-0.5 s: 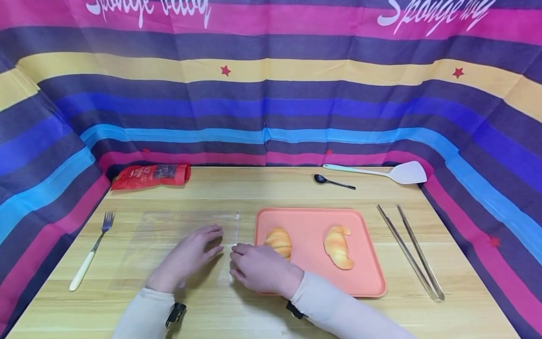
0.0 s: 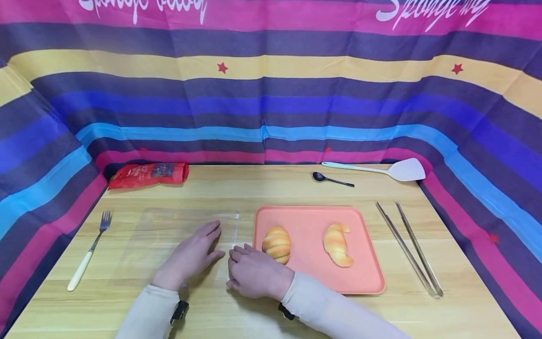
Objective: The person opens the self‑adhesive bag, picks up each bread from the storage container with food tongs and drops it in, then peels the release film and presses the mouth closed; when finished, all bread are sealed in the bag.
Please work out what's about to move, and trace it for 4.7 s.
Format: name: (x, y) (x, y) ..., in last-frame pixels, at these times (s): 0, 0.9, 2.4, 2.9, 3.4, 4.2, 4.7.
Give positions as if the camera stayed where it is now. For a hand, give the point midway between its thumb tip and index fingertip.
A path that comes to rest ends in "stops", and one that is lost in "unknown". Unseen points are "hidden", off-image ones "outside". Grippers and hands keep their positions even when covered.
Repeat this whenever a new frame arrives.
left hand: (218, 243) (213, 239) (211, 236) (210, 235) (206, 233) stops
right hand: (225, 276) (226, 277) (227, 273) (230, 274) (231, 273) (232, 274) (235, 263)

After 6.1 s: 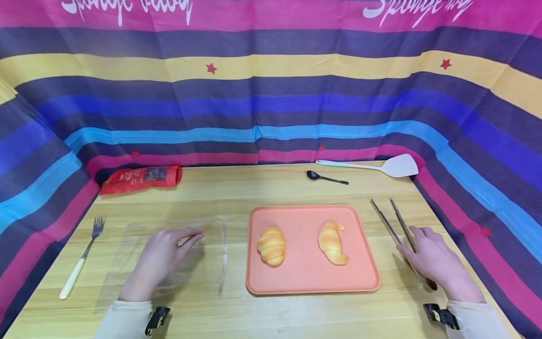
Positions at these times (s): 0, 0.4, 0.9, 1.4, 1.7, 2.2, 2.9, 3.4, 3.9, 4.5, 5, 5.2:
crescent-shaped croissant: (330, 243) (330, 243) (330, 243) (330, 243) (330, 243) (330, 243) (329, 242) (326, 232) (307, 227) (278, 230) (256, 235) (250, 239)
metal food tongs: (404, 242) (405, 244) (401, 239) (398, 226) (388, 229) (381, 244) (376, 249) (375, 242) (358, 236) (327, 236) (304, 239) (297, 240)
right hand: (407, 239) (408, 250) (412, 248) (412, 239) (400, 241) (397, 257) (392, 264) (391, 254) (373, 246) (343, 245) (320, 248) (312, 248)

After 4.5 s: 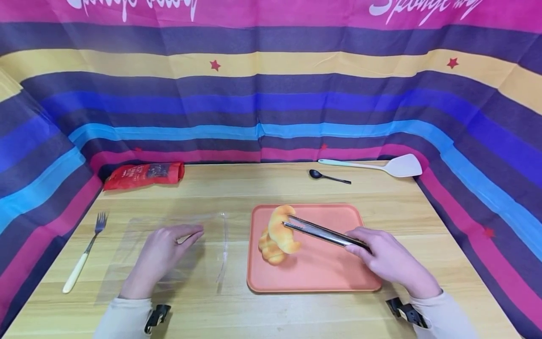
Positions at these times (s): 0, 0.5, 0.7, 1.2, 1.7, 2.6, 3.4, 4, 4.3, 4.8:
clear plastic self-adhesive bag: (170, 255) (170, 255) (170, 255) (171, 255) (170, 257) (175, 254) (182, 250) (180, 247) stops
crescent-shaped croissant: (280, 229) (258, 234) (252, 237) (238, 241) (225, 243) (209, 249) (198, 256) (193, 257) stops
metal food tongs: (329, 235) (306, 238) (299, 239) (283, 241) (269, 241) (248, 245) (234, 248) (227, 247) stops
right hand: (345, 245) (322, 247) (314, 247) (299, 250) (285, 252) (264, 255) (252, 258) (241, 258) (241, 256) (237, 255)

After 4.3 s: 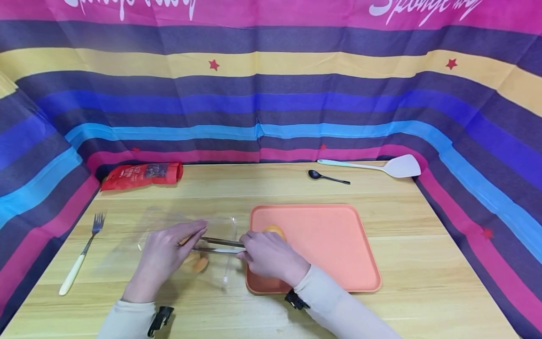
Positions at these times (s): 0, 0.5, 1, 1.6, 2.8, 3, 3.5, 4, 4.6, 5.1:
clear plastic self-adhesive bag: (175, 247) (176, 245) (178, 243) (176, 253) (173, 258) stops
metal food tongs: (225, 246) (224, 246) (221, 247) (226, 249) (286, 233) (298, 233) (320, 236) (323, 246) (321, 250) (320, 249)
right hand: (240, 258) (236, 256) (231, 256) (235, 256) (305, 243) (318, 241) (341, 247) (344, 258) (340, 262) (337, 263)

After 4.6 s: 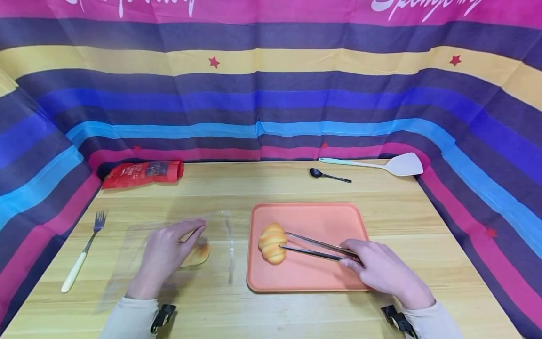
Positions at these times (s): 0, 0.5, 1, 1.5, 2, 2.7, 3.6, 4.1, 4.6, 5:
clear plastic self-adhesive bag: (171, 257) (171, 257) (171, 257) (171, 257) (172, 256) (172, 256) (173, 255) (173, 253) (177, 249) (179, 244)
oval striped bread roll: (273, 244) (271, 242) (271, 237) (261, 234) (253, 237) (233, 239) (217, 239) (209, 241) (202, 243) (200, 245)
metal food tongs: (322, 249) (321, 248) (322, 244) (312, 242) (302, 244) (281, 243) (263, 243) (255, 243) (248, 244) (242, 241)
right hand: (341, 261) (338, 262) (338, 257) (328, 254) (318, 255) (297, 257) (278, 257) (270, 257) (264, 258) (260, 255)

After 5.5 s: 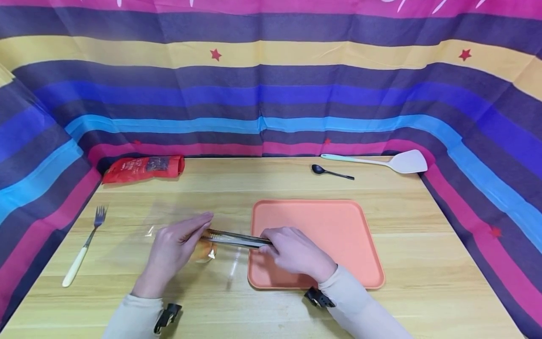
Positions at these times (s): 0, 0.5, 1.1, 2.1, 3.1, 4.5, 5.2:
metal food tongs: (241, 240) (240, 235) (243, 233) (299, 222) (379, 211) (408, 230) (410, 242)
right hand: (258, 252) (255, 246) (258, 246) (315, 235) (392, 229) (420, 244) (418, 252)

